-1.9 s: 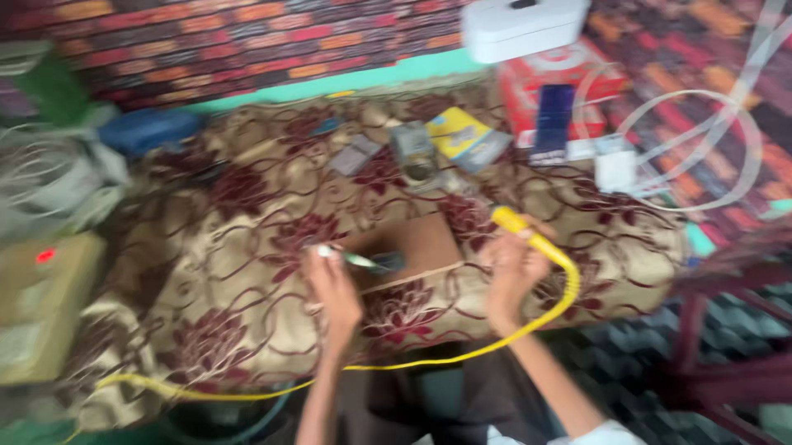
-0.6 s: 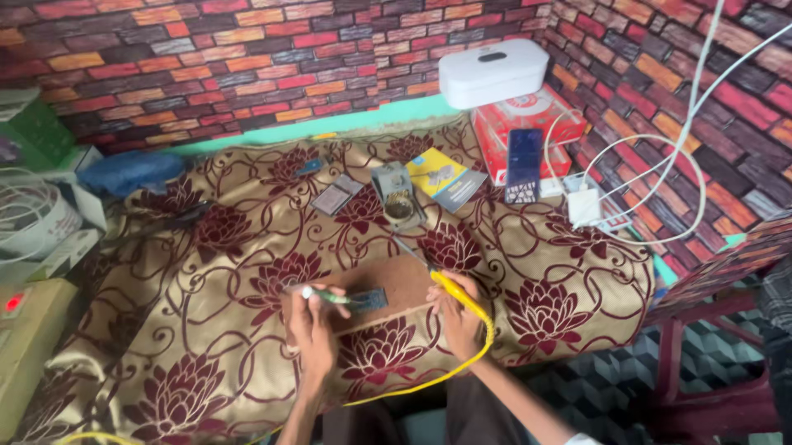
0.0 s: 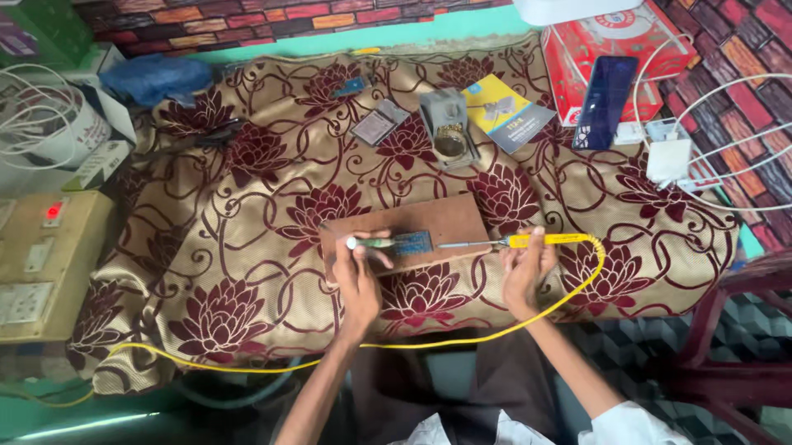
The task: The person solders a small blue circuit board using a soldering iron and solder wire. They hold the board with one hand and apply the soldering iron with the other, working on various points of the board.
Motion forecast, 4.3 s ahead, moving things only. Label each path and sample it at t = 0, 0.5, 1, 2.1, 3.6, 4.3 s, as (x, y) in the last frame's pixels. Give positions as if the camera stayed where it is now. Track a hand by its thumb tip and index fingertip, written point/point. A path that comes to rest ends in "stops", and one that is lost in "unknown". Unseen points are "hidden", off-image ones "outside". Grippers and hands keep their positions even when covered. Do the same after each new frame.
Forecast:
yellow soldering iron: (516, 241) (513, 242) (511, 244) (495, 246) (490, 248) (497, 238)
right hand: (545, 224)/(525, 230) (534, 226)/(517, 234) (533, 226)/(513, 233) (511, 238)/(497, 237) (498, 240)/(488, 244) (508, 239)/(501, 230)

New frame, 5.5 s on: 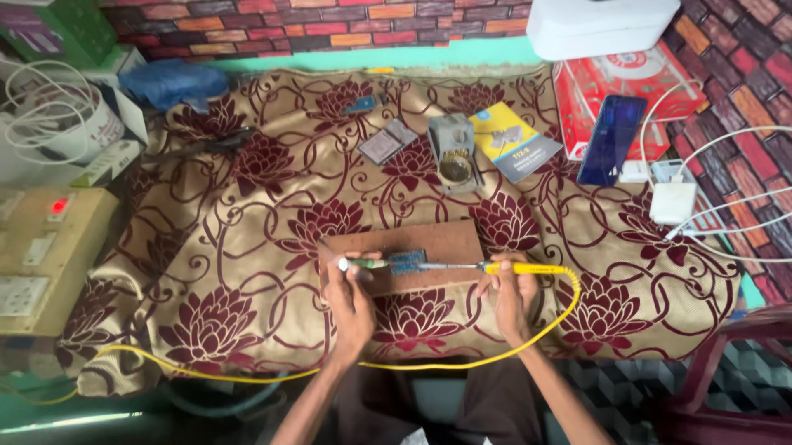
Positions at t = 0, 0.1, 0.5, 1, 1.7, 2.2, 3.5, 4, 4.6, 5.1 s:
yellow soldering iron: (494, 268) (492, 268) (492, 266) (492, 271) (490, 272) (489, 275) (477, 263) (463, 263) (524, 227) (497, 192)
right hand: (506, 262)/(494, 262) (504, 262)/(493, 262) (505, 261)/(494, 260) (503, 263)/(492, 265) (501, 265)/(492, 267) (497, 266)/(489, 272) (478, 254)/(482, 265) (457, 254)/(467, 269) (526, 223)/(526, 214) (486, 180)/(487, 171)

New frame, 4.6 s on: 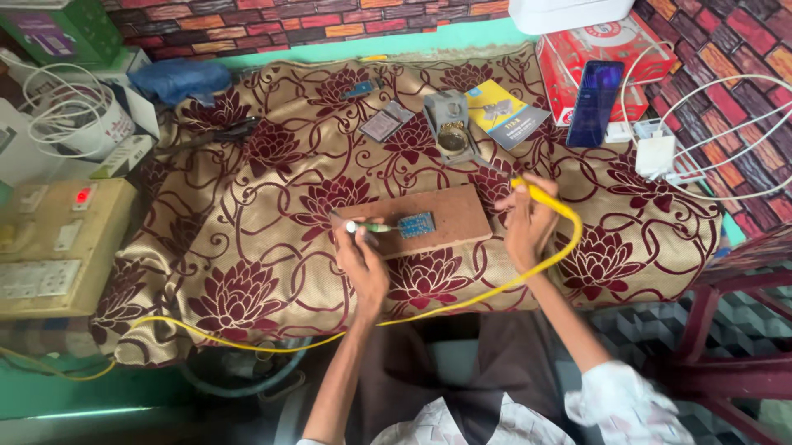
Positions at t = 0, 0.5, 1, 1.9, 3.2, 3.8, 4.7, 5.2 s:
yellow soldering iron: (520, 184) (493, 154) (503, 214) (494, 241) stops
left hand: (358, 227)/(363, 219) (361, 221)/(367, 215) (358, 225)/(363, 218) (367, 242)/(372, 233) stops
right hand: (522, 180)/(521, 172) (481, 143)/(482, 136) (527, 195)/(505, 204) (507, 228)/(500, 237) (513, 228)/(503, 236) stops

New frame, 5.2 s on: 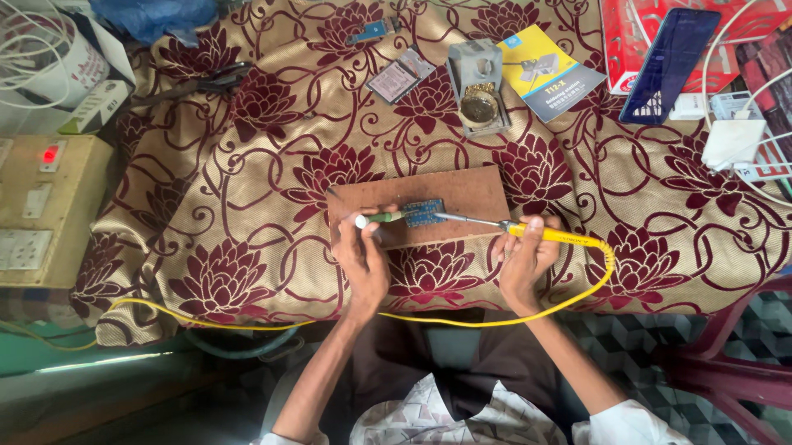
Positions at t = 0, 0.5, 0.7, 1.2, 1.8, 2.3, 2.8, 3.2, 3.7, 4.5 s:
yellow soldering iron: (517, 230) (514, 230) (511, 232) (501, 231) (506, 223) (498, 221) (550, 196) (544, 199) stops
green pen-like tool with white cap: (380, 218) (379, 218) (378, 218) (377, 213) (383, 209) (383, 209) (377, 206) (374, 207) (360, 221) (367, 227)
left hand: (370, 220)/(376, 213) (368, 221)/(374, 213) (366, 222)/(373, 213) (365, 221)/(371, 211) (370, 214)/(377, 201) (369, 216)/(377, 204) (364, 208)/(368, 200) (366, 216)/(368, 198) (359, 227)/(360, 215) (363, 236)/(367, 220)
right hand: (537, 220)/(523, 225) (531, 219)/(522, 228) (525, 219)/(519, 229) (511, 222)/(507, 230) (515, 212)/(511, 221) (503, 213)/(504, 225) (545, 199)/(555, 186) (537, 208)/(548, 192) (539, 213)/(554, 198) (538, 214)/(546, 198)

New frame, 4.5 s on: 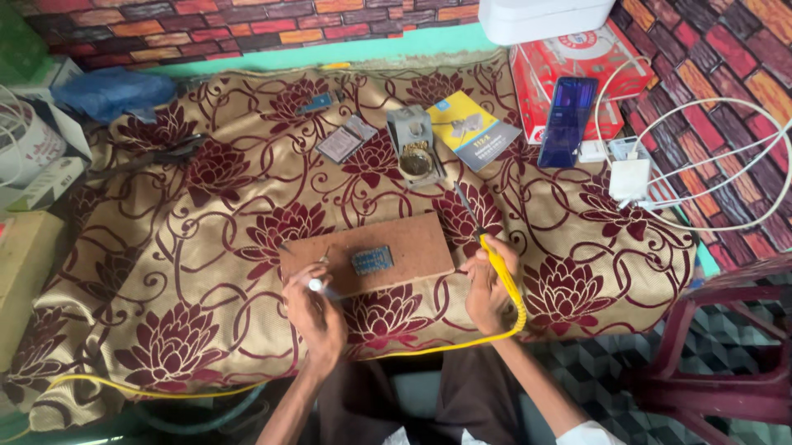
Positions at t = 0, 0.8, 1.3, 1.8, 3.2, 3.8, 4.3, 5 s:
yellow soldering iron: (486, 244) (488, 214) (451, 189) (480, 204) (459, 259) stops
left hand: (318, 288)/(321, 272) (321, 286)/(318, 279) (325, 284)/(324, 276) (314, 285)/(312, 276) (314, 273)/(319, 265) stops
right hand: (479, 253)/(485, 238) (487, 223)/(492, 210) (446, 197)/(448, 182) (479, 211)/(485, 194) (473, 253)/(460, 255) (475, 252)/(460, 258) stops

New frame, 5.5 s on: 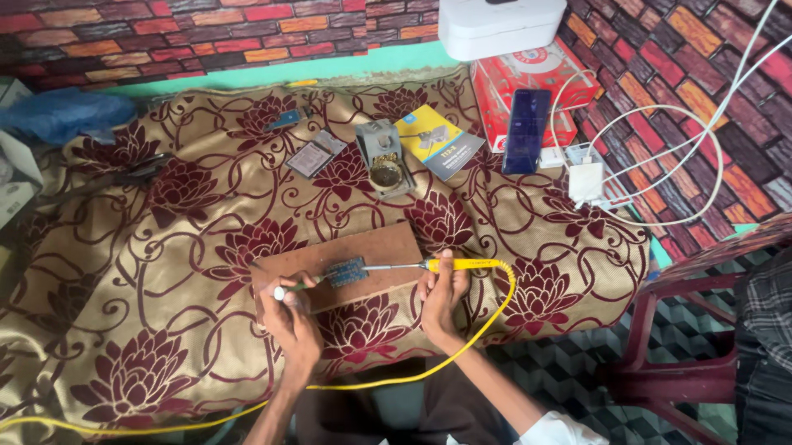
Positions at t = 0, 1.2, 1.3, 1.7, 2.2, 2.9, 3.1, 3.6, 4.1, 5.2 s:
yellow soldering iron: (436, 265) (443, 267) (443, 268) (445, 265) (438, 266) (442, 257) (438, 261) (438, 263) (435, 262) (409, 247)
green pen-like tool with white cap: (297, 287) (309, 287) (311, 287) (312, 283) (313, 279) stops
left hand: (286, 287)/(295, 279) (302, 287)/(308, 281) (303, 286)/(310, 280) (306, 285)/(313, 277) (306, 279)/(316, 272) stops
right hand: (447, 252)/(435, 259) (452, 251)/(443, 260) (451, 254)/(443, 263) (456, 252)/(448, 259) (445, 251)/(442, 259) (457, 238)/(444, 244) (450, 240)/(437, 247) (447, 247)/(439, 256) (442, 246)/(440, 258) (406, 234)/(414, 249)

